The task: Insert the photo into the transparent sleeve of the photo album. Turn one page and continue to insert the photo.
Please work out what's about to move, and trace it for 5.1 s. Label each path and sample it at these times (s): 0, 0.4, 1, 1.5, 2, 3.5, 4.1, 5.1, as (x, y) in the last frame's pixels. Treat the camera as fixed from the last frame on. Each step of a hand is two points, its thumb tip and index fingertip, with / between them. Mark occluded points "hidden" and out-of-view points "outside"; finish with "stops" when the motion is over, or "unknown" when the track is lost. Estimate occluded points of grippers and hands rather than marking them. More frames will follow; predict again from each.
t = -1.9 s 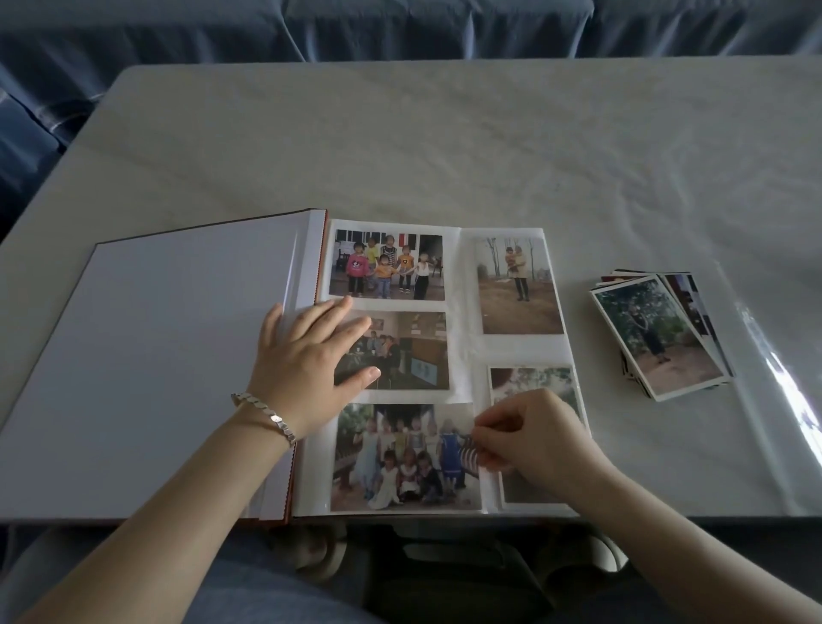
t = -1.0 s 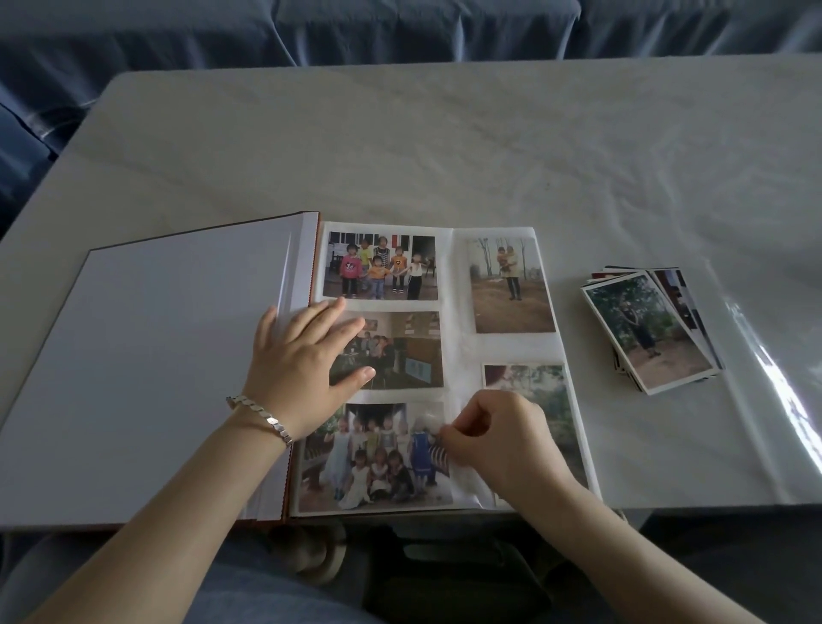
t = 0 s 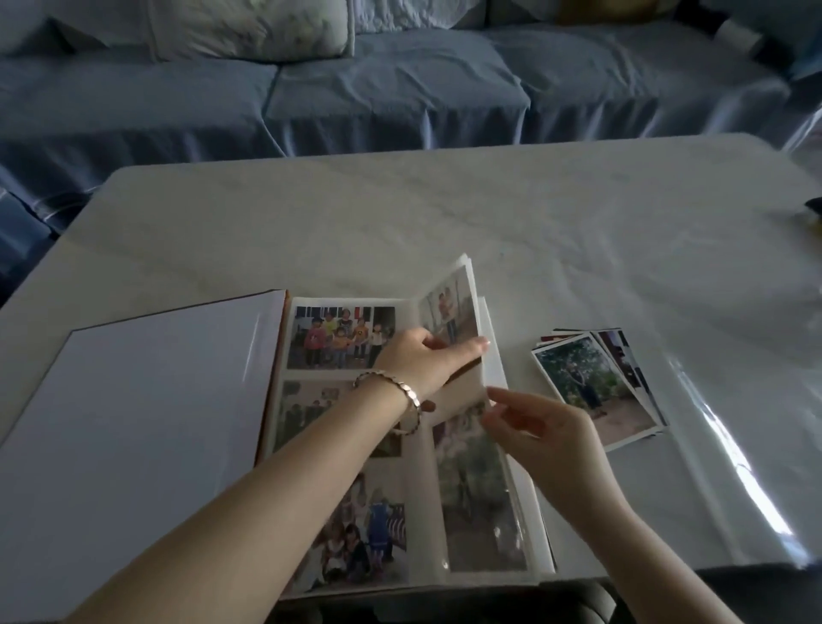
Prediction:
left hand: (486, 338)/(453, 353) (486, 344)/(454, 351) (423, 341)/(380, 361) (310, 335)/(308, 320) (14, 368)/(10, 336) (450, 365)/(437, 375) (441, 352)/(429, 363) (403, 405)/(434, 371)
right hand: (480, 420)/(479, 389) (471, 418)/(473, 388) (471, 407)/(469, 382) (468, 394)/(469, 357) (204, 456)/(189, 400) (490, 402)/(484, 383) (440, 412)/(441, 393) (558, 413)/(610, 360)

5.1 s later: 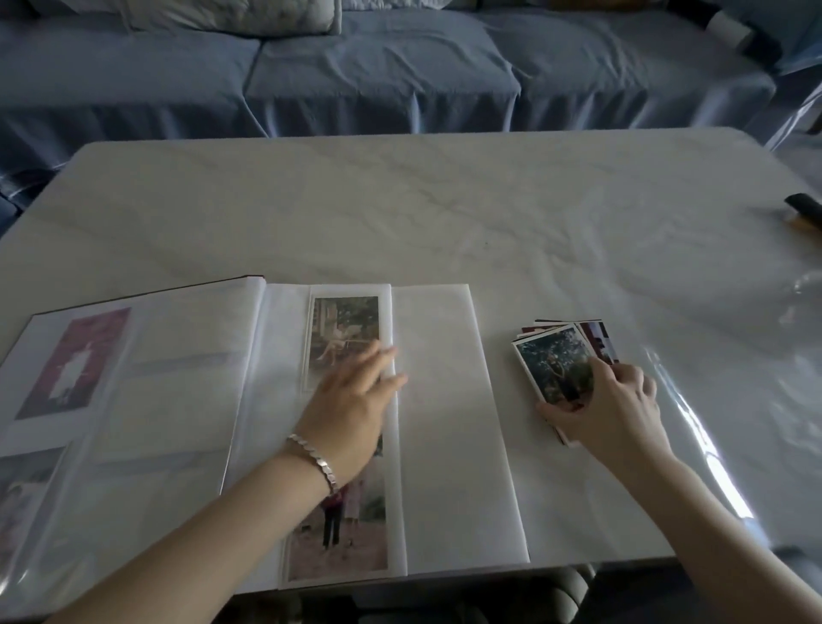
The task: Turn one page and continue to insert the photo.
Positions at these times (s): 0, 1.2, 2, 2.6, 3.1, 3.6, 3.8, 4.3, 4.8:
photo of person in black under green trees: (568, 378) (504, 345) (345, 315) (380, 333) (390, 333) (380, 341) (396, 337) (431, 336) (435, 331)
left hand: (379, 395)/(413, 361) (374, 396)/(385, 400) (323, 320)/(319, 344) (370, 339)/(354, 330) (353, 325)/(355, 330) (348, 335)/(346, 321) (370, 331)/(352, 297) (386, 341)/(395, 324) (394, 338)/(393, 318)
right hand: (536, 404)/(589, 352) (524, 334)/(521, 357) (447, 400)/(455, 362) (448, 402)/(454, 365) (456, 421)/(455, 379) (458, 423)/(458, 383) (459, 425)/(458, 387) (458, 423)/(457, 384) (463, 430)/(464, 395)

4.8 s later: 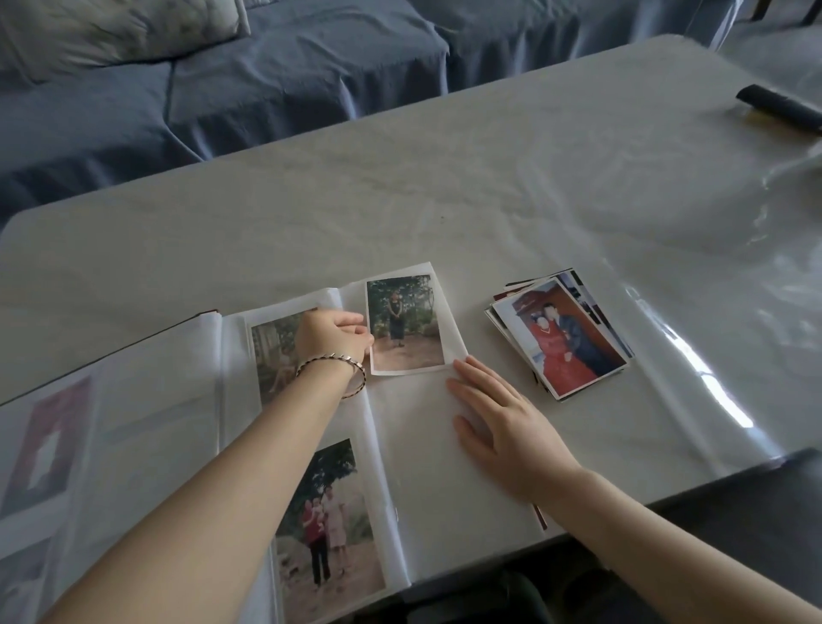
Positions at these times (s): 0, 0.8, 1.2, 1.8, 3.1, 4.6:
photo of couple in red dress and suit: (560, 337) (560, 337) (560, 337) (560, 337) (424, 342) (377, 477)
left hand: (367, 339)/(362, 319) (385, 354)/(379, 340) (394, 328)/(375, 315) (371, 337)/(378, 320) (346, 459)/(373, 442) (357, 439)/(335, 382)
right hand: (455, 416)/(449, 380) (478, 416)/(464, 389) (479, 416)/(464, 389) (479, 419)/(466, 399) (483, 388)/(434, 341) (479, 438)/(457, 413)

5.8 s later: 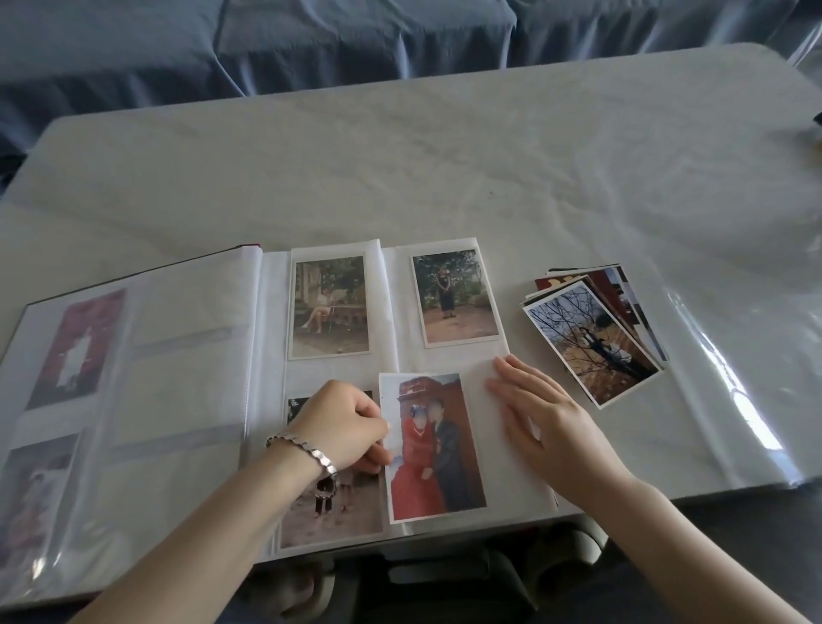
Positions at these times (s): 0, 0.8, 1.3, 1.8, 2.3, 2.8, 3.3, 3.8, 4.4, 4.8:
photo of couple in red dress and suit: (432, 445) (490, 445) (492, 446) (494, 441) (483, 434) hidden hidden hidden hidden hidden
photo of people by bare trees: (592, 342) (592, 342) (592, 342) (592, 342) (592, 342) (580, 327) (587, 332) (471, 339) (464, 336) (423, 253)
left hand: (378, 425)/(383, 442) (439, 422)/(445, 445) (440, 449)/(436, 446) (448, 418)/(443, 422) (405, 305)/(400, 321) (344, 349)/(316, 270) (370, 353)/(365, 306) (376, 347)/(356, 305) (361, 351)/(348, 305) (362, 352)/(348, 304)
right hand: (503, 414)/(484, 386) (515, 377)/(488, 353) (517, 334)/(476, 325) (506, 342)/(493, 313) (493, 341)/(482, 311) (550, 347)/(559, 314) (577, 342)/(577, 358) (474, 372)/(454, 351) (474, 302)/(482, 306) (442, 258)/(446, 266)

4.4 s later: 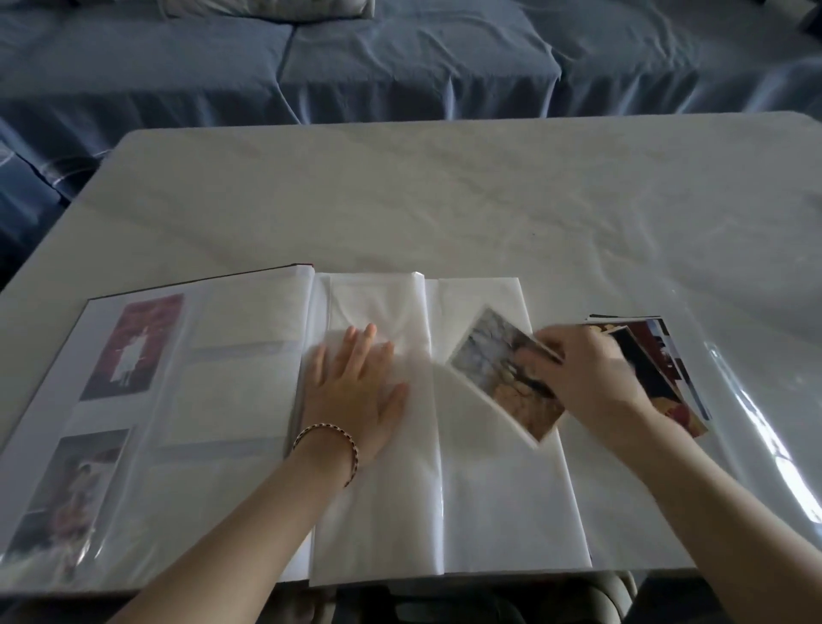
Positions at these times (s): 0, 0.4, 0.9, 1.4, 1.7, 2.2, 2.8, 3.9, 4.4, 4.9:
photo of people by bare trees: (509, 374) (476, 290) (442, 312) (438, 326) (439, 323) (409, 328) (370, 333) stops
portrait photo of child in yellow: (649, 380) (649, 380) (649, 380) (649, 380) (649, 380) (649, 380) (649, 380) (623, 380) (635, 385) (563, 386)
left hand: (400, 377)/(391, 331) (401, 378)/(392, 330) (401, 377)/(390, 327) (384, 394)/(353, 345) (371, 409)/(351, 346) (367, 413)/(343, 352) (368, 410)/(342, 346) (366, 407)/(353, 355) stops
right hand: (519, 341)/(525, 346) (490, 295)/(493, 304) (468, 310)/(464, 340) (453, 332)/(465, 352) (453, 323)/(465, 304) (446, 328)/(442, 342) (408, 351)/(407, 360) (587, 378)/(618, 351) (624, 438)/(614, 420) (565, 414)/(552, 385)

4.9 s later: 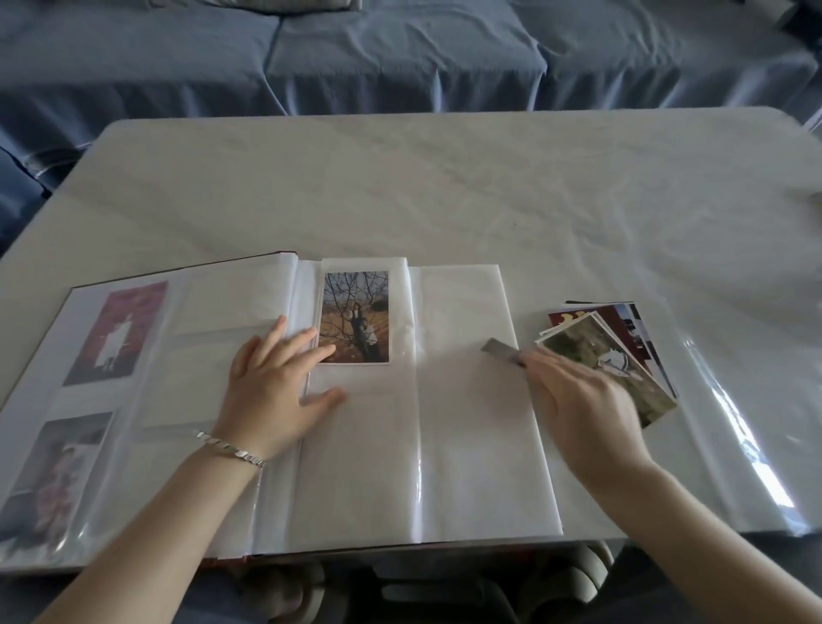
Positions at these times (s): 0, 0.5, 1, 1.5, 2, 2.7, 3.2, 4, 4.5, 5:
portrait photo of child in yellow: (533, 363) (481, 391) (483, 359) (462, 348) (456, 361) (421, 442) (389, 466) (333, 459) (330, 466) (321, 467)
left hand: (344, 390)/(334, 342) (343, 389)/(334, 341) (390, 396)/(350, 347) (389, 414)/(361, 340) (386, 415)/(360, 339) (350, 374)/(362, 350) (318, 378)/(341, 349) (314, 376)/(339, 348) (309, 375)/(339, 347) (305, 376)/(336, 355)
right hand: (540, 394)/(527, 366) (459, 413)/(482, 338) (504, 338)/(506, 344) (500, 352)/(499, 377) (494, 363)/(495, 384) (457, 425)/(457, 443) (419, 450)/(422, 466) (393, 436)/(383, 451) (382, 437)/(384, 444) (386, 430)/(374, 444)

